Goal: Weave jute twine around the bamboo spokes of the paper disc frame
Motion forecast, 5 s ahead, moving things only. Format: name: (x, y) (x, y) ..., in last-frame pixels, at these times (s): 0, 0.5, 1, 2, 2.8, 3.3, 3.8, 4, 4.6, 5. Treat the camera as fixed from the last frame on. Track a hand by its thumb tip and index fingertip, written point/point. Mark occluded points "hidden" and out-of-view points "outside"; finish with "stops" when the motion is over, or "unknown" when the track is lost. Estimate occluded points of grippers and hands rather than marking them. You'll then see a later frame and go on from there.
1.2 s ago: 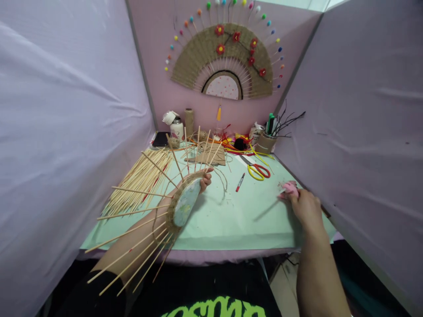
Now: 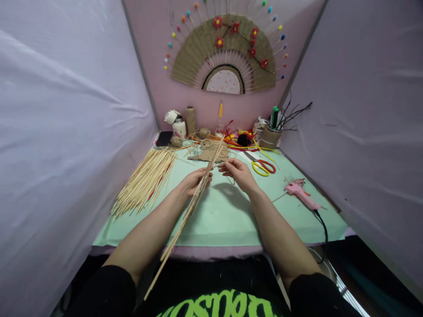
half-disc fan frame with bamboo spokes: (196, 197) (205, 202) (207, 202) (206, 205) (207, 205) (206, 207) (205, 205) (203, 204) stops
jute twine strand: (221, 167) (221, 170) (215, 171) (214, 171) (220, 170) (224, 157) (221, 164) (213, 175) stops
left hand: (211, 171)/(211, 168) (214, 171)/(212, 169) (212, 167)/(210, 169) (212, 169)/(212, 170) (211, 171)/(208, 167) (210, 172)/(208, 168) (209, 170)/(205, 166) (206, 168)/(204, 165) stops
right hand: (225, 163)/(225, 166) (223, 162)/(226, 166) (222, 164)/(225, 167) (220, 165)/(222, 167) (224, 165)/(228, 165) (229, 151)/(234, 146) (224, 167)/(225, 166) (217, 176)/(215, 178) (215, 173)/(216, 178) (218, 170)/(218, 176)

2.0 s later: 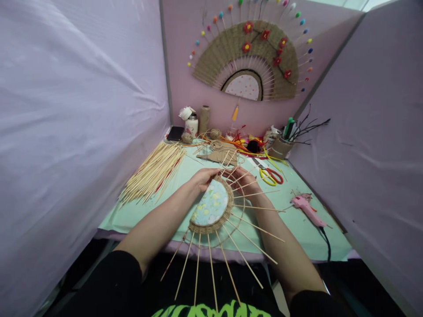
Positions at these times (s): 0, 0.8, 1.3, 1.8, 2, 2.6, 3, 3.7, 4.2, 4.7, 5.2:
half-disc fan frame with bamboo spokes: (212, 205) (212, 205) (211, 207) (210, 205) (209, 203) (208, 203) (207, 203) (210, 203) (207, 196) stops
jute twine strand: (227, 172) (232, 172) (236, 160) (233, 167) (225, 176) (224, 174) (226, 173) (233, 173) (236, 170) (244, 165) (249, 155)
left hand: (222, 170)/(222, 171) (220, 171)/(218, 167) (219, 173)/(217, 169) (218, 170)/(216, 166) (216, 168)/(214, 165) (215, 169)/(213, 163) (214, 166)/(213, 164) (223, 174)/(226, 168) (215, 166)/(218, 160) (214, 165)/(217, 157) (217, 168)/(220, 161)
right hand: (232, 167)/(233, 170) (235, 168)/(238, 168) (241, 154)/(246, 151) (234, 170)/(234, 168) (227, 178)/(224, 179) (225, 175)/(224, 179) (228, 172)/(227, 178) (235, 170)/(238, 178) (237, 170)/(239, 175) (250, 158)/(249, 157) (260, 150)/(256, 149)

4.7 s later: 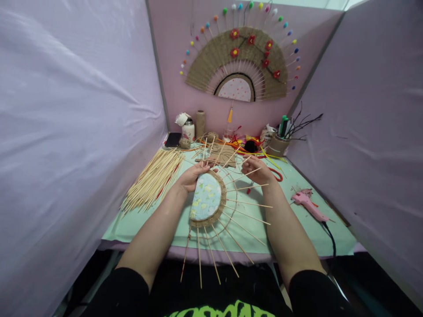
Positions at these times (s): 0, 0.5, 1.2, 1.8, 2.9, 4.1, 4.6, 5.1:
half-disc fan frame with bamboo spokes: (208, 198) (209, 200) (208, 196) (207, 195) (202, 192) (199, 186) (202, 185) (198, 177)
jute twine strand: (241, 166) (245, 156) (232, 178) (232, 173) (233, 165) (230, 173) (226, 171) (225, 168)
left hand: (212, 169)/(214, 160) (215, 171)/(217, 163) (208, 165)/(212, 158) (205, 158)/(210, 157) (200, 161)/(204, 153) (193, 156)/(197, 150) (194, 156)/(198, 151) (185, 154)/(189, 151)
right hand: (246, 159)/(246, 158) (255, 150)/(251, 149) (232, 182)/(233, 181) (235, 173)/(236, 173) (235, 165)/(236, 166) (232, 174)/(231, 173) (230, 173)/(226, 168) (225, 173)/(221, 170)

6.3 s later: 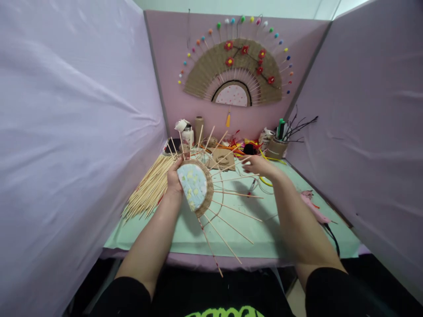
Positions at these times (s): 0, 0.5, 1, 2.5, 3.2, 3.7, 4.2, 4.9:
half-disc fan frame with bamboo spokes: (195, 186) (209, 194) (220, 196) (198, 175) (199, 176) (196, 172) stops
jute twine strand: (238, 165) (232, 173) (255, 181) (241, 170) (246, 167) (230, 175) (230, 173) (240, 171)
left hand: (183, 159)/(186, 152) (200, 168)/(204, 164) (210, 171)/(220, 174) (195, 163)/(200, 160) (197, 165)/(200, 162) (192, 162)/(196, 158) (189, 161)/(193, 157) (188, 161)/(192, 157)
right hand: (241, 170)/(238, 163) (224, 166)/(217, 167) (230, 165)/(225, 166) (243, 162)/(247, 167) (253, 157)/(256, 164) (231, 174)/(233, 176) (231, 173)/(232, 174) (243, 160)/(245, 168)

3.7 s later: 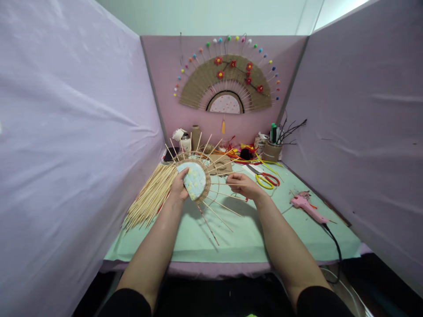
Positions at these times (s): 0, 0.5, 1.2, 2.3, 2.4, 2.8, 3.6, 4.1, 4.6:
half-disc fan frame with bamboo spokes: (194, 179) (193, 178) (192, 177) (191, 177) (191, 176) (193, 172) (185, 168) (180, 167) (180, 167)
jute twine strand: (227, 180) (227, 178) (236, 176) (222, 183) (222, 182) (222, 180) (227, 176) (235, 171) (232, 173)
left hand: (190, 169)/(194, 165) (188, 168)/(191, 164) (187, 168)/(190, 164) (184, 168)/(188, 164) (184, 169)/(188, 165) (190, 169)/(192, 163) (193, 172)/(190, 161) (189, 170)/(185, 160) (189, 170)/(183, 159)
right hand: (228, 179)/(230, 181) (228, 177)/(229, 178) (239, 165)/(241, 172) (222, 183)/(221, 185) (223, 182)/(221, 183) (224, 180)/(222, 180) (227, 178)/(225, 177) (237, 166)/(237, 171) (231, 173)/(233, 176)

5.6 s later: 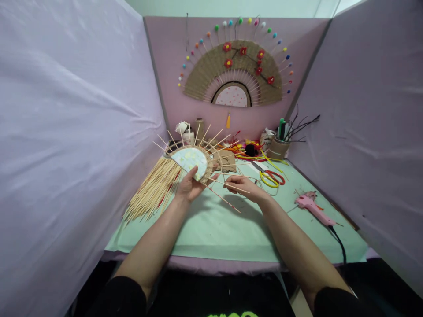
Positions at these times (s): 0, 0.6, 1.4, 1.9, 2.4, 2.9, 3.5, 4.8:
half-disc fan frame with bamboo spokes: (192, 162) (190, 160) (188, 160) (194, 161) (204, 160) (195, 158) (193, 156) (216, 170)
jute twine strand: (225, 183) (230, 183) (239, 180) (230, 191) (229, 187) (227, 184) (243, 177) (247, 178)
left hand: (199, 165)/(205, 158) (209, 173)/(208, 161) (208, 171)/(203, 158) (214, 173)/(210, 161) (221, 167)/(220, 159) (216, 162)/(212, 158) (217, 163)/(210, 155) (228, 176)/(237, 175)
right hand: (225, 183)/(225, 188) (231, 184)/(231, 186) (244, 186)/(239, 185) (232, 199)/(227, 201) (228, 193)/(222, 193) (226, 192)/(220, 194) (245, 178)/(244, 180) (248, 174)/(249, 178)

